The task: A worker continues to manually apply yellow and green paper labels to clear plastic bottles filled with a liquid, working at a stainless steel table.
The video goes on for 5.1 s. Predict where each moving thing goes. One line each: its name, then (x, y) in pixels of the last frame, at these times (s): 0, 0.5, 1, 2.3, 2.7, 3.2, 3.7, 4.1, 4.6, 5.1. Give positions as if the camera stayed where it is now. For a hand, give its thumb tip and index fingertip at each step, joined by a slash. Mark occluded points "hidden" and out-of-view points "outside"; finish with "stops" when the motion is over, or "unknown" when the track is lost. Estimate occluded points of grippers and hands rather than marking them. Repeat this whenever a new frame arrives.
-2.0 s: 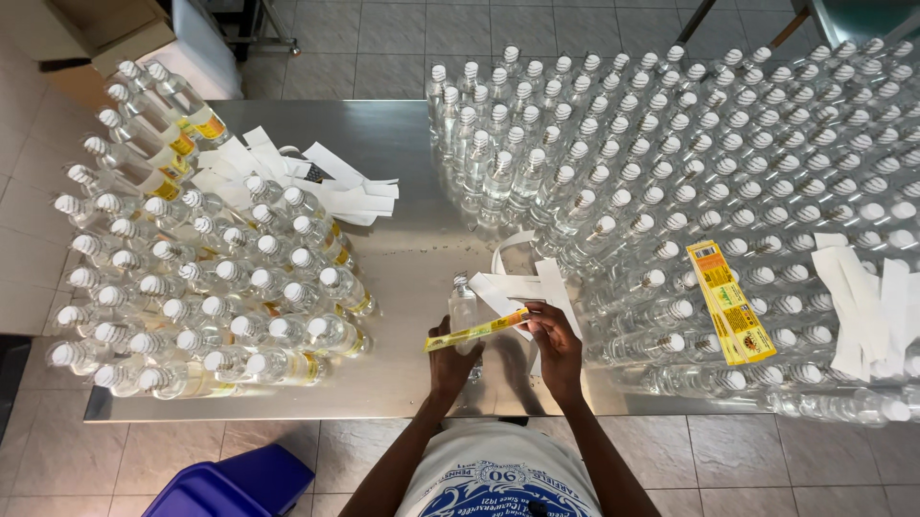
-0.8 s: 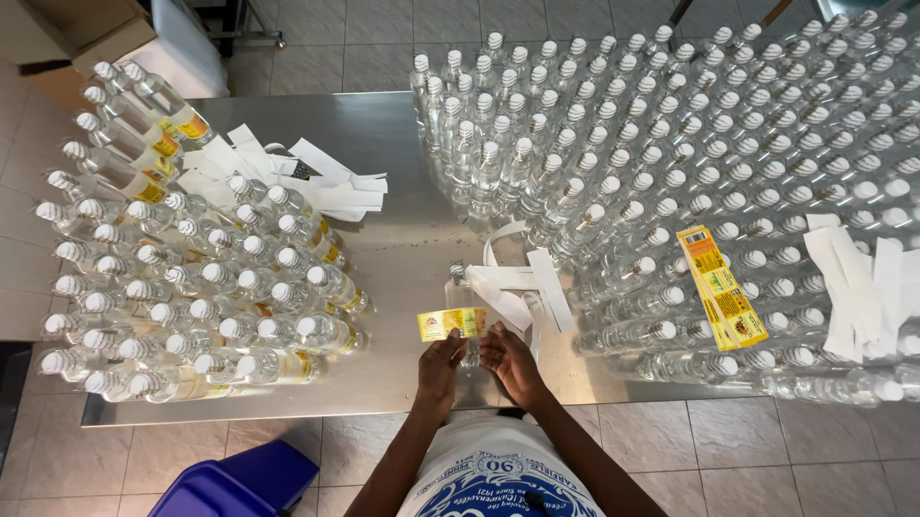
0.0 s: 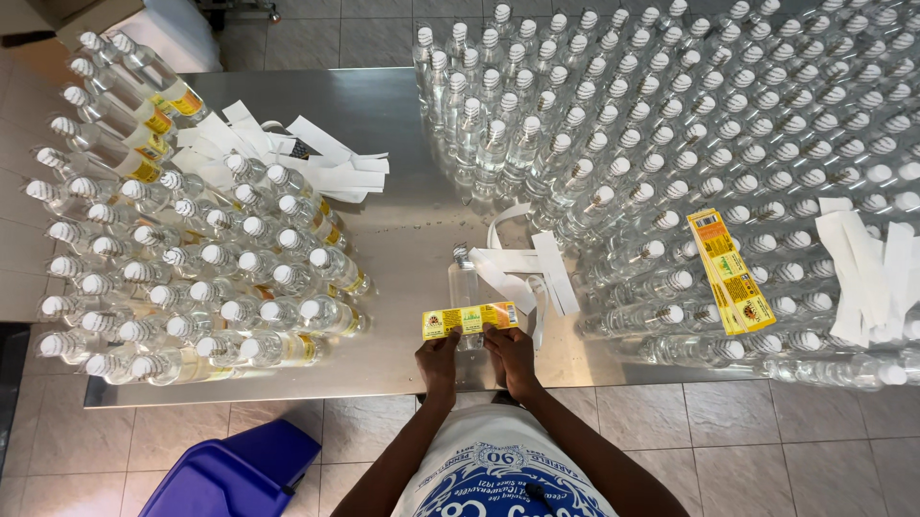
clear bottle with white cap: (466, 294) (466, 294) (466, 294) (456, 279) (461, 258) (478, 270) (467, 299) (414, 326) (352, 291) (340, 261)
yellow and green label: (470, 319) (469, 321) (464, 320) (450, 303) (447, 301) (445, 306) (451, 323) (415, 344) (356, 305) (344, 277)
left hand: (466, 331)/(461, 338) (465, 330)/(459, 339) (463, 329)/(456, 336) (457, 318)/(415, 310) (465, 329)/(411, 295) (446, 330)/(385, 304) (465, 349)/(436, 314) (432, 354)/(405, 312) outside/(250, 504) unknown
right hand: (485, 326)/(490, 335) (479, 325)/(484, 337) (478, 325)/(483, 337) (478, 328)/(487, 300) (449, 309)/(462, 282) (452, 323)/(473, 278) (452, 344)/(458, 298) (407, 357)/(411, 306) (358, 318)/(363, 280) (339, 288)/(367, 246)

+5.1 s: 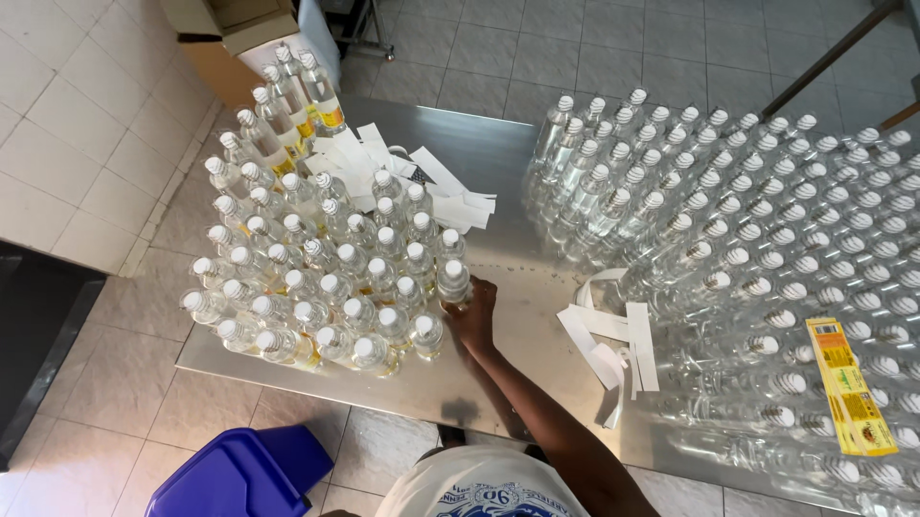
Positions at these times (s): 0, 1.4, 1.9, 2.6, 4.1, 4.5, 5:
clear bottle with white cap: (456, 287) (461, 261) stops
yellow and green label: (457, 303) (465, 275) stops
clear bottle with white cap: hidden hidden hidden (730, 413) (591, 341) (567, 349) (580, 352)
yellow and green label: hidden (826, 378) (812, 390) (548, 375) (577, 403) (597, 370) (602, 364)
stack of yellow labels: (850, 388) (833, 384) (847, 390) (873, 401) stops
right hand: (439, 311)/(473, 278) (840, 395)/(860, 389) (824, 420)/(831, 412) (709, 408)/(728, 436) (599, 365)/(599, 349) (606, 359)/(618, 335) (615, 356)/(619, 340)

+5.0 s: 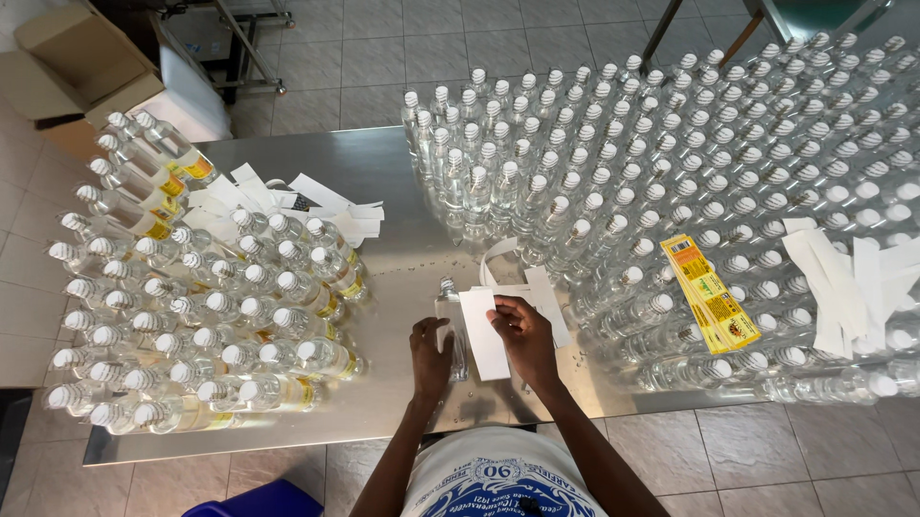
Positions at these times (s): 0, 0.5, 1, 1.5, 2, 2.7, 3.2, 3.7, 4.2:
yellow and green label: (484, 333) (493, 346) (482, 313) (489, 331) (488, 330) (473, 300) (497, 335) (503, 330) (499, 314)
left hand: (455, 340)/(450, 324) (443, 323)/(451, 314) (465, 328)/(467, 322) (473, 336)/(479, 326) (477, 334)/(478, 330) (426, 335)/(409, 322) (518, 350)/(507, 316) (511, 344)/(515, 319) (473, 331)/(478, 324)
right hand: (493, 323)/(495, 306) (495, 322)/(494, 310) (483, 333)/(479, 315) (479, 345)/(480, 328) (486, 347)/(485, 327) (530, 334)/(530, 314) (525, 336)/(522, 318) (525, 338)/(527, 325) (542, 334)/(548, 317)

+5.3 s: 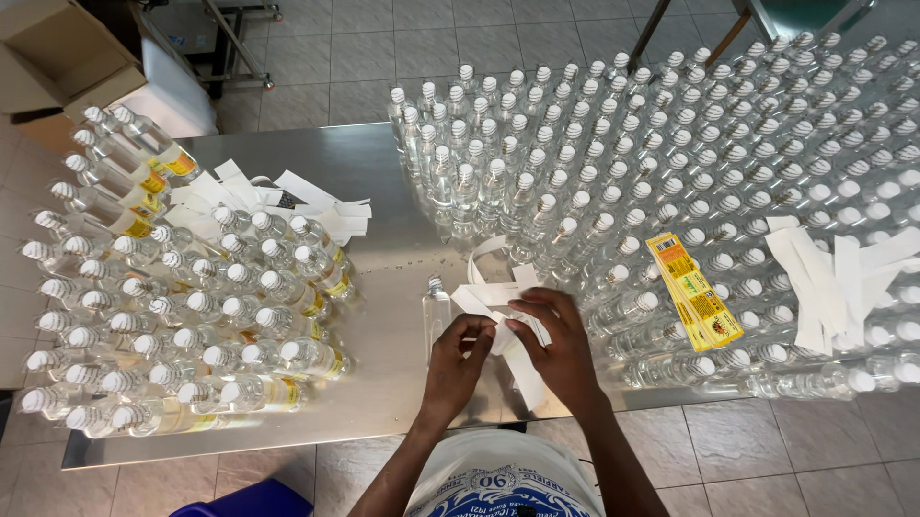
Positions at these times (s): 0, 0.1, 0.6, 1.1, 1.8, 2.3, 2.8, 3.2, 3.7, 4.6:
yellow and green label: (517, 359) (510, 345) (508, 339) (501, 336) (489, 385) (445, 317) (453, 330) (442, 342) (435, 346) (436, 351)
white backing strip: hidden hidden hidden (537, 349) (504, 355) (551, 373) (548, 329) (537, 316) stops
left hand: (494, 337)/(498, 334) (492, 336)/(499, 333) (502, 342)/(508, 336) (481, 339)/(484, 331) (482, 357)/(496, 335) (402, 322)/(396, 318) (413, 347)/(407, 345) (411, 357)/(403, 354) (410, 356)/(388, 350) (409, 357)/(389, 347)
right hand: (516, 330)/(513, 314) (515, 330)/(512, 321) (522, 330)/(512, 327) (552, 321)/(546, 322) (520, 375)/(498, 356) (540, 394)/(535, 410) (543, 349)/(557, 343) (457, 348)/(466, 347) (450, 351)/(458, 354) (452, 354)/(459, 356)

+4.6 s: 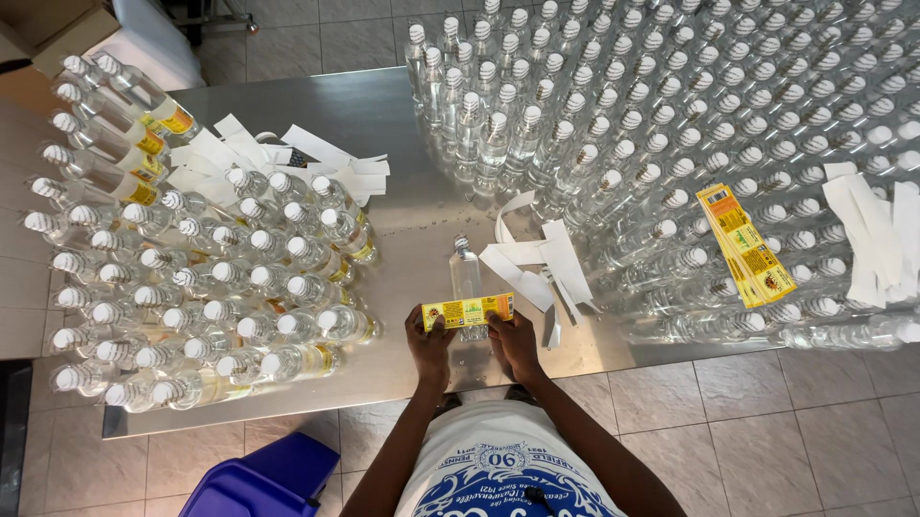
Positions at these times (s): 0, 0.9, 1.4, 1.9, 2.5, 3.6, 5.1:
clear bottle with white cap: (467, 287) (464, 288) (465, 286) (479, 278) (487, 269) (353, 271) (354, 267)
yellow and green label: (467, 312) (465, 310) (461, 308) (473, 298) (488, 301) (367, 282) (367, 277)
left hand: (440, 319)/(418, 310) (447, 316)/(421, 305) (453, 315)/(426, 305) (455, 318)/(429, 301) (503, 330)/(469, 286) (404, 324)/(373, 290) (562, 289)/(557, 282)
right hand: (486, 315)/(490, 316) (486, 317)/(496, 306) (475, 304)/(480, 295) (468, 303)/(473, 290) (481, 325)/(488, 276) (377, 291)/(372, 258) (585, 284)/(587, 272)

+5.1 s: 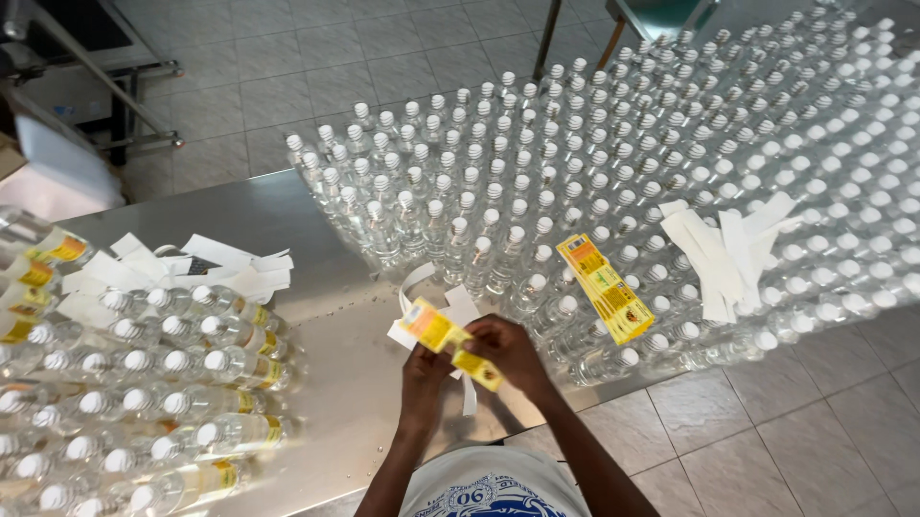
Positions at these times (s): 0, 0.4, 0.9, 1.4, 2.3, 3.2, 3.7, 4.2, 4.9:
yellow and green label: (450, 343) (356, 407) (345, 425) (362, 409) (400, 383) (422, 384) (370, 420) (377, 434) (385, 368)
clear bottle with white cap: hidden (475, 270) (428, 338) (406, 376) (378, 364) (387, 368) (373, 366) (390, 354) (374, 354)
left hand: (450, 356)/(446, 350) (355, 415)/(356, 409) (340, 434)/(328, 424) (364, 405)/(366, 394) (395, 387)/(373, 356) (369, 363)/(381, 355) (334, 389)/(342, 384) (339, 401)/(350, 396) (373, 378)/(377, 370)
right hand: (474, 346)/(475, 335) (458, 267)/(501, 249) (417, 343)/(444, 311) (383, 373)/(419, 352) (410, 346)/(407, 348) (411, 353)/(407, 344) (362, 384)/(365, 354) (386, 387)/(390, 342) (382, 387)/(375, 366)

